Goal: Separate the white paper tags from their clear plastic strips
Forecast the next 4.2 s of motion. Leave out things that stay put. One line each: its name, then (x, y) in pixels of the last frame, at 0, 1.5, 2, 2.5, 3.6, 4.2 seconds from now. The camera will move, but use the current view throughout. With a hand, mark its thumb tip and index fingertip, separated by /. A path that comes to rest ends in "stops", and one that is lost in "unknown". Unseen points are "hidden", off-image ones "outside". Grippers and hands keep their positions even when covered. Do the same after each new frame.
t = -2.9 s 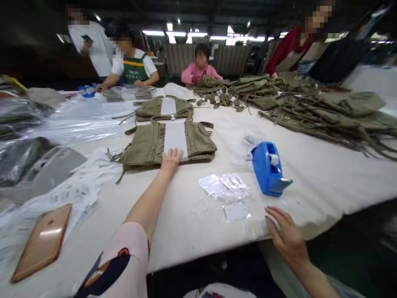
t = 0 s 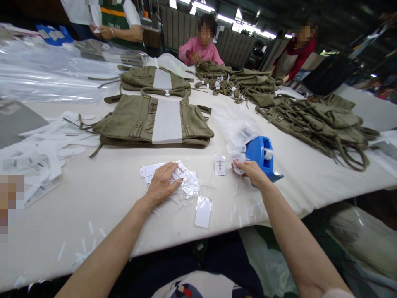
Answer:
white tag with red mark: (239, 165) (227, 171) hidden hidden hidden hidden
left hand: (180, 180)/(178, 166) (178, 181)/(170, 158) (177, 181)/(172, 159) (163, 174)/(163, 156) (145, 160)/(145, 153) (139, 165)/(141, 154)
right hand: (235, 162)/(235, 165) (179, 172)/(188, 161) (209, 159)/(214, 157) (174, 173)/(181, 165) (190, 152)/(190, 150) (165, 164)/(168, 159)

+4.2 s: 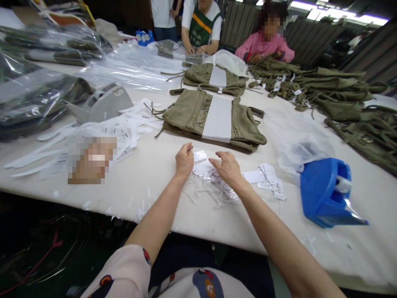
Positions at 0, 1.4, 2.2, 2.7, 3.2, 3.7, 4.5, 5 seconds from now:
right hand: (214, 159)/(216, 155) (206, 175)/(206, 165) (234, 168)/(233, 160) (209, 173)/(205, 163) (258, 165)/(267, 158) (213, 165)/(210, 164) (214, 173)/(210, 163) (252, 159)/(248, 150)

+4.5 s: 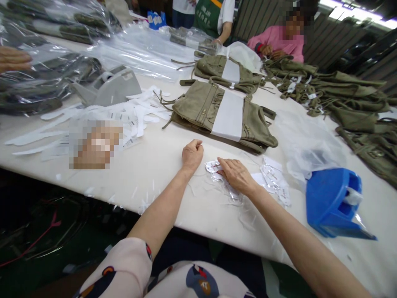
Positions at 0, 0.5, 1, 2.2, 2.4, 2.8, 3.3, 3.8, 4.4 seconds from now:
right hand: (220, 172)/(217, 160) (262, 161)/(259, 151) (228, 174)/(221, 166) (233, 176)/(229, 165) (222, 169)/(219, 164) (268, 169)/(268, 161) (232, 181)/(233, 181) (267, 175)/(270, 167) (233, 181)/(234, 186)

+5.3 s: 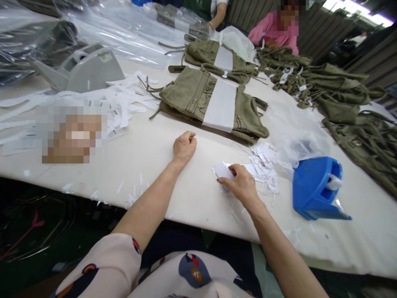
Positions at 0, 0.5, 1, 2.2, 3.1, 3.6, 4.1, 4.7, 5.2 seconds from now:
translucent white plastic bag: hidden hidden hidden hidden hidden (265, 291) (265, 291) (260, 280) (259, 276)
pile of white tags in clear plastic: (223, 174) (223, 174) (223, 174) (223, 174) (230, 174) (260, 164) (266, 170) stops
white tag in clear sleeve: (225, 171) (231, 165) (270, 156) hidden hidden hidden hidden hidden hidden
left hand: (193, 140)/(196, 135) (194, 140)/(197, 136) (194, 140)/(197, 136) (194, 140)/(197, 136) (194, 140)/(197, 136) (196, 140)/(197, 136) (204, 145)/(207, 138) (294, 260)/(320, 270) (298, 288)/(306, 293)
right hand: (221, 177)/(229, 170) (229, 169)/(238, 180) (266, 158)/(273, 158) (240, 173)/(247, 168) (227, 178)/(238, 170) (261, 169)/(268, 164) (319, 260)/(314, 252) outside outside/(285, 292)

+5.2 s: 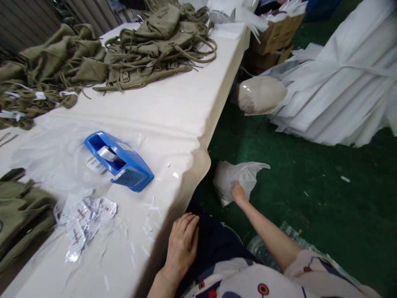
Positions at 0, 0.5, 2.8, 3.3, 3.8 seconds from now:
translucent white plastic bag: (236, 180) (238, 194) hidden hidden (238, 207)
left hand: (194, 228)/(200, 218) (231, 199)/(226, 198) unknown
right hand: (234, 185)/(232, 183) (223, 203)/(218, 205) unknown

